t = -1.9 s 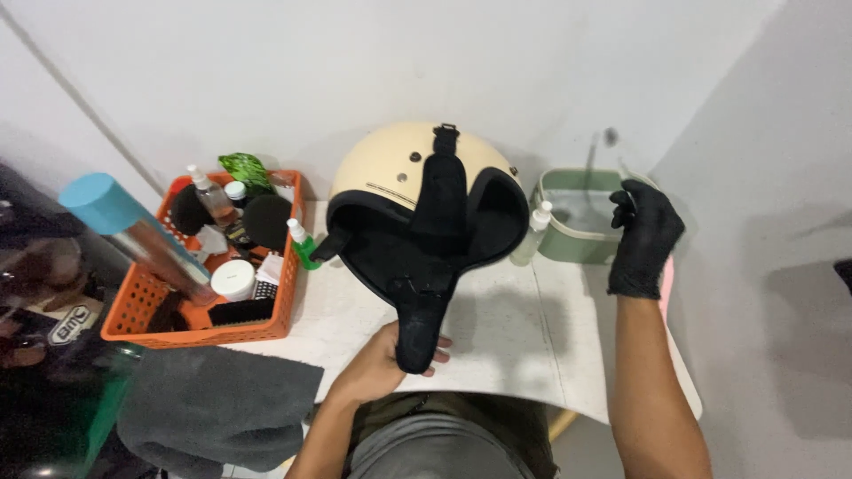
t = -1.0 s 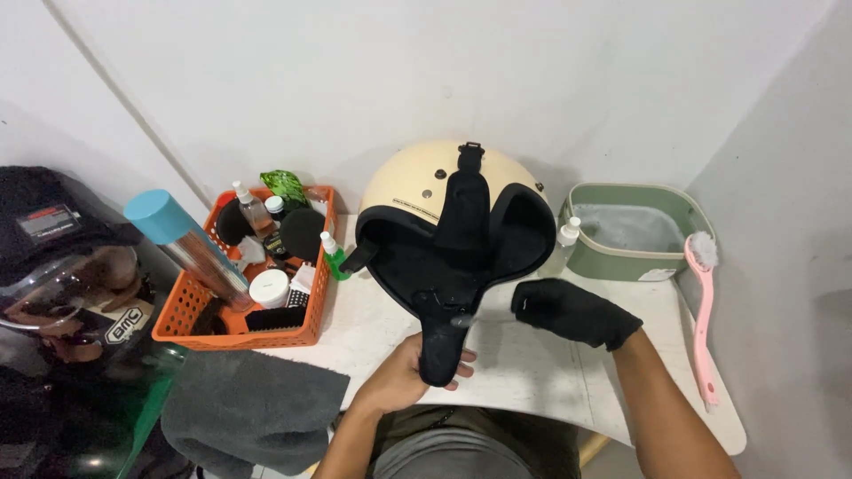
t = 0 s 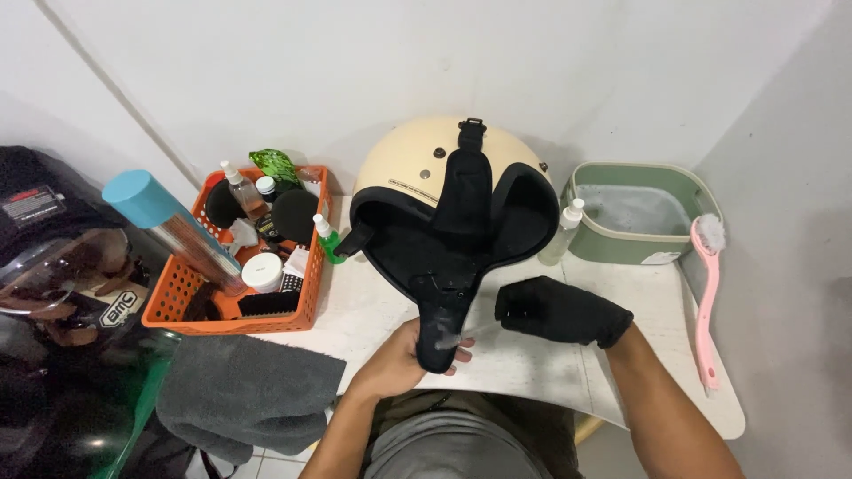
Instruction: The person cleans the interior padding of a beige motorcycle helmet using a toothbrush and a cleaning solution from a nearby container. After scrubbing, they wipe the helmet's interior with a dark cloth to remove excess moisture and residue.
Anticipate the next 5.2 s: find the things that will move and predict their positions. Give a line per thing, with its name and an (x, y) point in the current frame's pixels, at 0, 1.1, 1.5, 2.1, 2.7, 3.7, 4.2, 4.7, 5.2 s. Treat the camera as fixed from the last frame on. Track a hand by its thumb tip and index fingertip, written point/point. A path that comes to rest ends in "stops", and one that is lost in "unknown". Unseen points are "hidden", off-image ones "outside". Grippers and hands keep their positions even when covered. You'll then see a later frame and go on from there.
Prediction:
clear toothbrush: (479, 330) (499, 275) (619, 242) (620, 254) stops
dark gray cloth: (246, 392) (246, 392) (246, 392) (246, 392) (226, 392) (94, 450) (130, 426) (456, 338) (454, 345)
left hand: (455, 358)/(465, 332) (452, 344)/(468, 336) (456, 347)/(469, 336) (392, 398)/(398, 353) (316, 356)/(314, 358) outside outside/(11, 428) (460, 323)/(443, 279) (468, 314)/(470, 266)
right hand: (503, 322)/(502, 324) (531, 274)/(538, 286) (630, 275)/(618, 264) (614, 298)/(626, 271) (627, 299)/(621, 285) (622, 290)/(616, 283) (637, 295)/(633, 289) (625, 298)/(620, 289) (526, 198)/(545, 145)

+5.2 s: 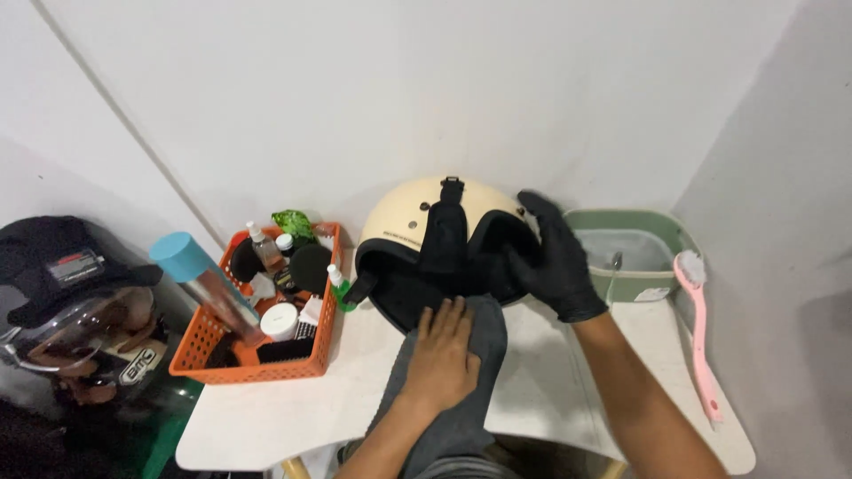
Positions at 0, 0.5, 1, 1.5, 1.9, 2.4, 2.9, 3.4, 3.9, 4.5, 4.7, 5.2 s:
dark gray cloth: (455, 379) (452, 385) (435, 398) (434, 421) (406, 387) (425, 387) (416, 412) (409, 443) (413, 375) (423, 393) (412, 414) (408, 437)
left hand: (470, 354)/(470, 308) (484, 344)/(476, 317) (473, 400)/(477, 357) (420, 415)/(431, 412) (354, 337)/(357, 327) (451, 336)/(443, 328) (436, 398)/(463, 386) (415, 425)/(440, 428) (432, 330)/(431, 299) (447, 373)/(458, 354) (445, 403)/(457, 389) (428, 399)/(440, 410)
right hand: (513, 244)/(525, 198) (518, 250)/(520, 212) (516, 249)/(524, 214) (519, 252)/(521, 216) (516, 251)/(521, 214) (524, 261)/(520, 218) (525, 251)/(527, 220) (528, 254)/(525, 219) stops

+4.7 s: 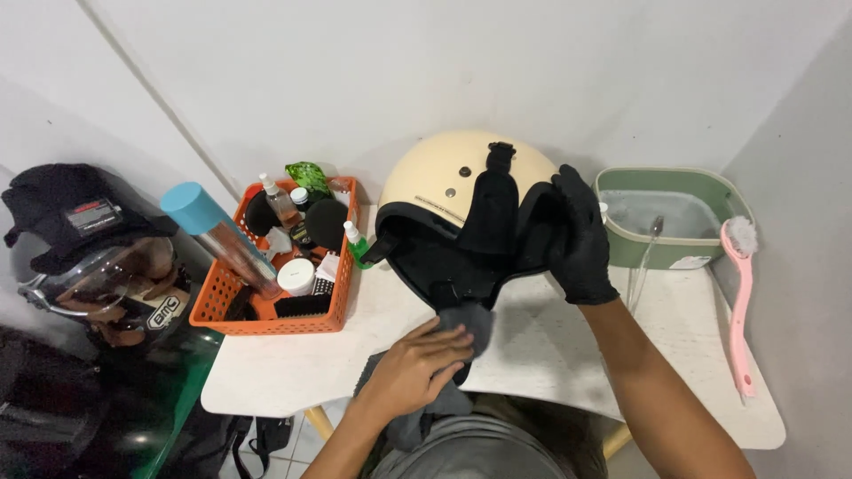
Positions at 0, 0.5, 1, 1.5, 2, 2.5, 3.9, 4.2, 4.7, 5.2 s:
dark gray cloth: (429, 379) (425, 402) (418, 350) (430, 357) (435, 354) (437, 385) (441, 353) (443, 361) (439, 378) (434, 391)
left hand: (462, 366)/(474, 352) (445, 362)/(456, 373) (414, 302)/(411, 251) (450, 309)/(467, 297) (447, 336)/(478, 324) (448, 384)/(474, 382) (463, 351)/(475, 317) (456, 370)/(472, 350) (457, 358)/(467, 350) (433, 344)/(446, 341)
right hand: (553, 216)/(561, 180) (557, 219)/(554, 180) (553, 221)/(549, 178) (552, 225)/(549, 178) (549, 222)/(551, 180) (553, 215)/(555, 181) (552, 215)/(552, 181) (548, 215)/(564, 175) (551, 214)/(574, 172) (582, 215)/(582, 175)

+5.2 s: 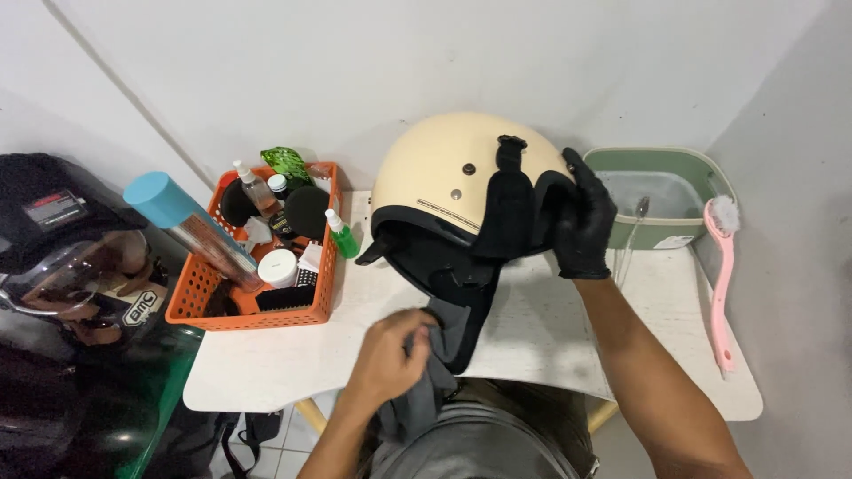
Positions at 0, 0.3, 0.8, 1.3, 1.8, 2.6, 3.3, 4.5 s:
beige motorcycle helmet: (471, 202) (481, 194) (471, 203) (461, 216) (462, 215) (462, 216) (463, 214) (464, 207)
dark gray cloth: (423, 379) (426, 332) (435, 360) (437, 365) (441, 366) (441, 365) (444, 369) (444, 378)
left hand: (422, 332)/(435, 328) (404, 277)/(418, 250) (474, 293)/(463, 272) (469, 336)/(472, 325) (465, 365)/(462, 356) (482, 341)/(482, 307) (438, 356)/(451, 347) (440, 336)/(444, 347)
right hand: (570, 197)/(570, 155) (566, 178)/(577, 154) (551, 187)/(565, 155) (549, 194)/(556, 161) (552, 191)/(558, 160) (545, 192)/(553, 165) (555, 191)/(564, 164) (532, 197)/(563, 170)

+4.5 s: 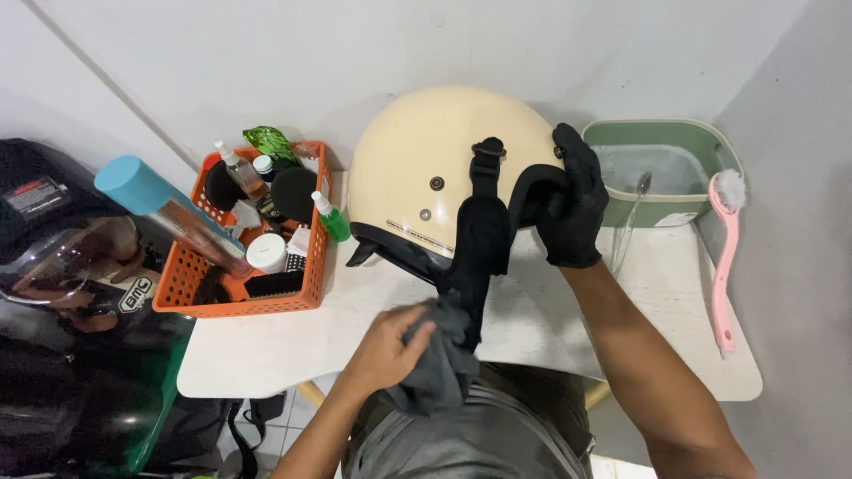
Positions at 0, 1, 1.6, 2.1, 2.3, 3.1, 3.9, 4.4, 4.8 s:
dark gray cloth: (437, 362) (441, 369) (428, 335) (448, 355) (447, 361) outside (248, 353) stops
left hand: (432, 320)/(438, 330) (454, 343)/(476, 350) (392, 267)/(407, 249) (466, 315)/(471, 289) (451, 344)/(464, 319) outside (351, 327)/(352, 322) (441, 315)/(423, 266) (456, 330)/(463, 324)
right hand: (528, 173)/(561, 143) (529, 173)/(554, 141) (530, 172)/(554, 143) (530, 171)/(554, 143) (530, 173)/(556, 145) (542, 165)/(554, 138) (546, 187)/(559, 143) (561, 180)/(560, 145) (558, 175)/(563, 140)

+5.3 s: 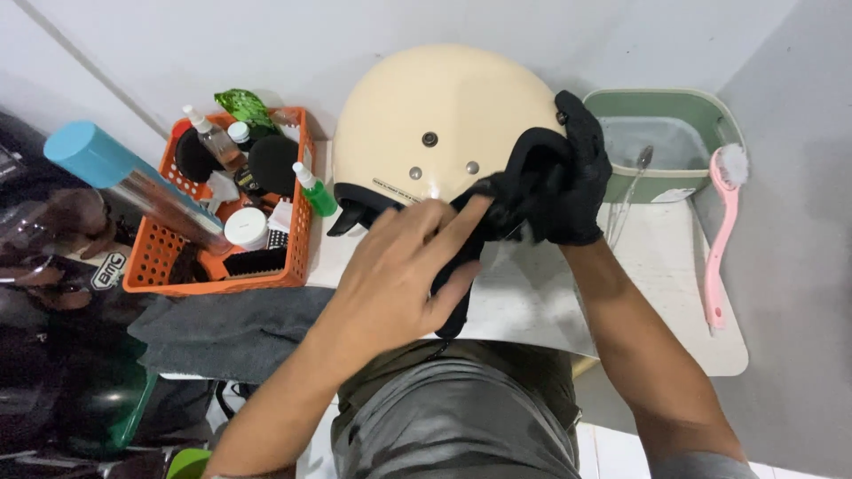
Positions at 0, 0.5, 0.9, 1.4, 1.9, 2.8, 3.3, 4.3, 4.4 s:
beige motorcycle helmet: (450, 150) (438, 140) (421, 140) (423, 137) (422, 132) (427, 141) stops
clear toothbrush: (630, 193) (630, 193) (630, 193) (630, 193) (630, 193) (637, 182) (579, 197) (464, 227) (460, 228)
left hand: (474, 262)/(483, 203) (463, 209)/(469, 133) (458, 192)/(446, 110) (397, 173)/(448, 105) (425, 153)/(479, 124) (508, 170)/(493, 148) (505, 124)/(490, 122) (514, 98)/(523, 102) (513, 100)/(524, 105)
right hand: (555, 147)/(567, 104) (530, 129)/(549, 98) (507, 107)/(519, 65) (474, 220)/(497, 247) (469, 229)/(475, 246) (619, 213)/(639, 197) (670, 134)/(669, 124) (477, 226)/(470, 216) (474, 231)/(467, 215)

